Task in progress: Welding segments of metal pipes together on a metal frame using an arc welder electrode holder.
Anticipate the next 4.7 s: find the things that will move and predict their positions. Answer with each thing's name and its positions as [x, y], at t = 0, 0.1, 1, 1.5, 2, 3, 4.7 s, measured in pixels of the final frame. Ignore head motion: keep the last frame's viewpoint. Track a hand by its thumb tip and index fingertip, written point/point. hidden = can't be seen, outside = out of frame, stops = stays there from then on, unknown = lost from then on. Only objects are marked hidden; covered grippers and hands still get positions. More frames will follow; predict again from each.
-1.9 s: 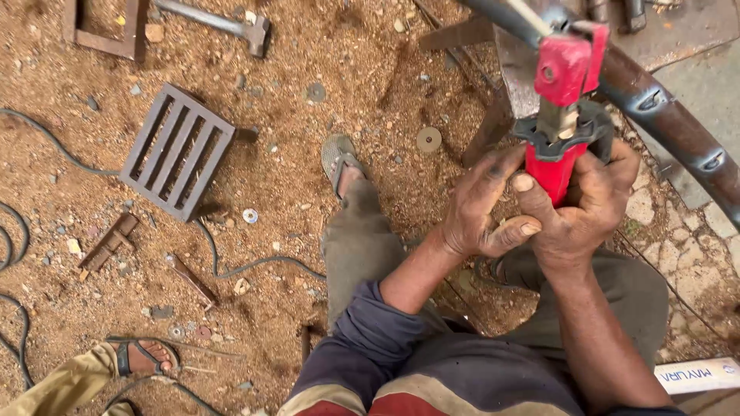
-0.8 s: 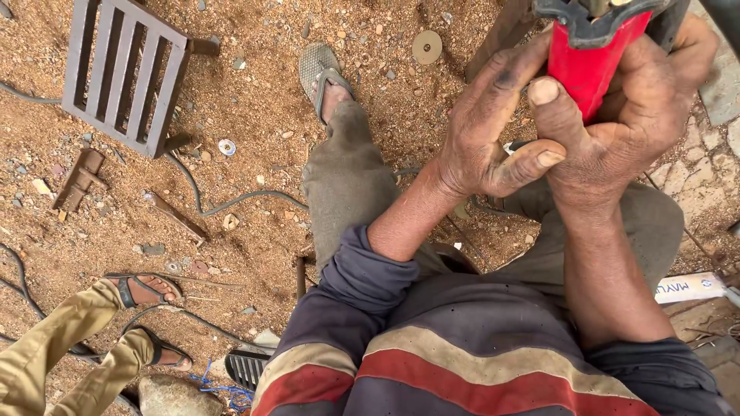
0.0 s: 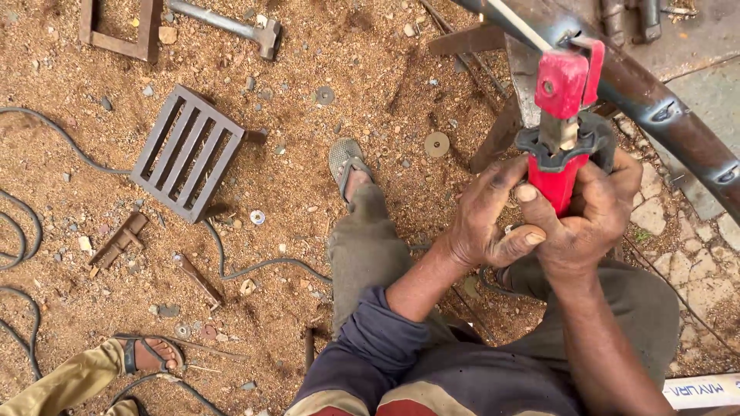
red welding electrode holder: [560, 133] [550, 128] [550, 129] [546, 127] [554, 98] [493, 87] [524, 138]
left hand: [543, 240]/[527, 157] [541, 236]/[522, 154] [541, 234]/[522, 153] [539, 230]/[518, 151] [531, 192]/[496, 94] [473, 144]/[440, 68] [547, 166]/[516, 90]
right hand: [515, 189]/[561, 158] [512, 187]/[555, 158] [511, 190]/[559, 157] [511, 185]/[558, 158] [514, 137]/[551, 102] [459, 96]/[509, 75] [517, 103]/[494, 93]

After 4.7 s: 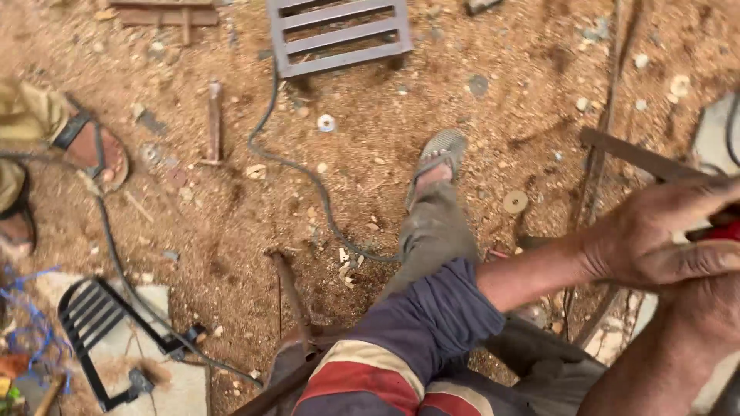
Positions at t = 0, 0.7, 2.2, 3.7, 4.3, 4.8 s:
red welding electrode holder: [719, 233] outside outside outside outside outside
left hand: [715, 265]/[738, 196] [692, 274]/[720, 183] [682, 262]/[693, 181] [683, 265]/[694, 184] [678, 269]/[693, 192] [677, 264]/[687, 188]
right hand: outside/[735, 186] [727, 217]/outside [682, 207]/[723, 206] [684, 211]/[717, 207] [691, 213]/[721, 210] [682, 210]/[718, 203]

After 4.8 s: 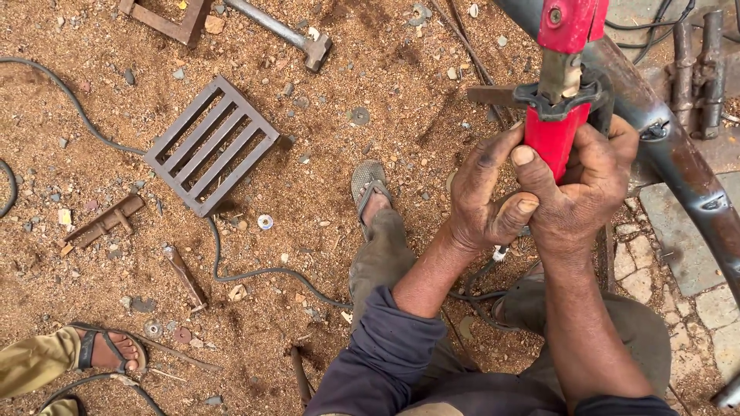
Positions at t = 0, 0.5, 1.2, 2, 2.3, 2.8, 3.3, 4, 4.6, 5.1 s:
red welding electrode holder: [560, 86] [560, 88] [590, 129] [592, 113] [602, 109] [606, 149] [591, 167] [557, 133] [544, 104] [537, 100]
left hand: [538, 202]/[514, 130] [537, 204]/[516, 131] [526, 204]/[520, 122] [485, 173]/[499, 114] [530, 262]/[550, 178] [485, 376]/[492, 318] [537, 172]/[542, 146] [529, 220]/[512, 138] [522, 219]/[506, 125] [519, 215]/[505, 126]
right hand: [520, 151]/[553, 125] [520, 156]/[552, 130] [541, 159]/[577, 131] [543, 174]/[573, 144] [550, 175]/[580, 146] [563, 193]/[586, 166] [566, 165]/[573, 158] [520, 165]/[555, 132] [507, 161]/[545, 130] [500, 165]/[542, 130]

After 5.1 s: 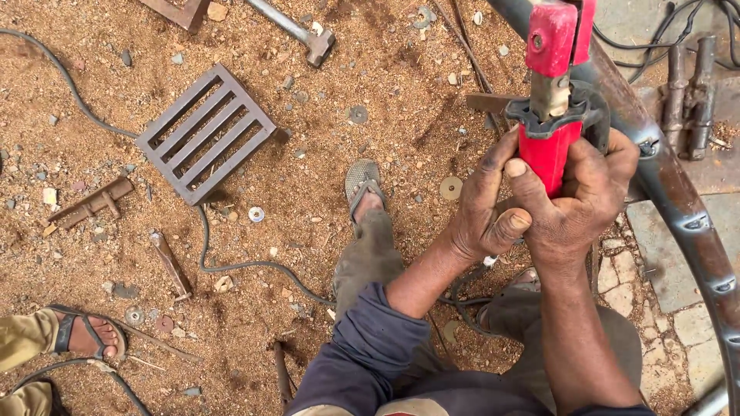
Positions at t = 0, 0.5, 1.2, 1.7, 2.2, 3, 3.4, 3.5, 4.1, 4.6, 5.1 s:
red welding electrode holder: [550, 104] [561, 115] [540, 102] [555, 109] [546, 111] [548, 145] [548, 146] [553, 142] [546, 102] [546, 106] [536, 103]
left hand: [524, 219]/[515, 128] [527, 227]/[520, 133] [519, 219]/[513, 124] [525, 226]/[517, 133] [522, 226]/[517, 134] [530, 235]/[512, 137] [537, 234]/[511, 134] [535, 235]/[511, 133] [526, 230]/[508, 130] [528, 230]/[507, 130] [522, 226]/[507, 129]
right hand: [507, 168]/[552, 135] [511, 170]/[554, 140] [503, 163]/[541, 138] [509, 167]/[544, 143] [511, 167]/[542, 141] [511, 162]/[544, 133] [516, 161]/[547, 131] [516, 164]/[547, 132] [503, 158]/[540, 132] [508, 164]/[543, 138] [499, 162]/[534, 136]

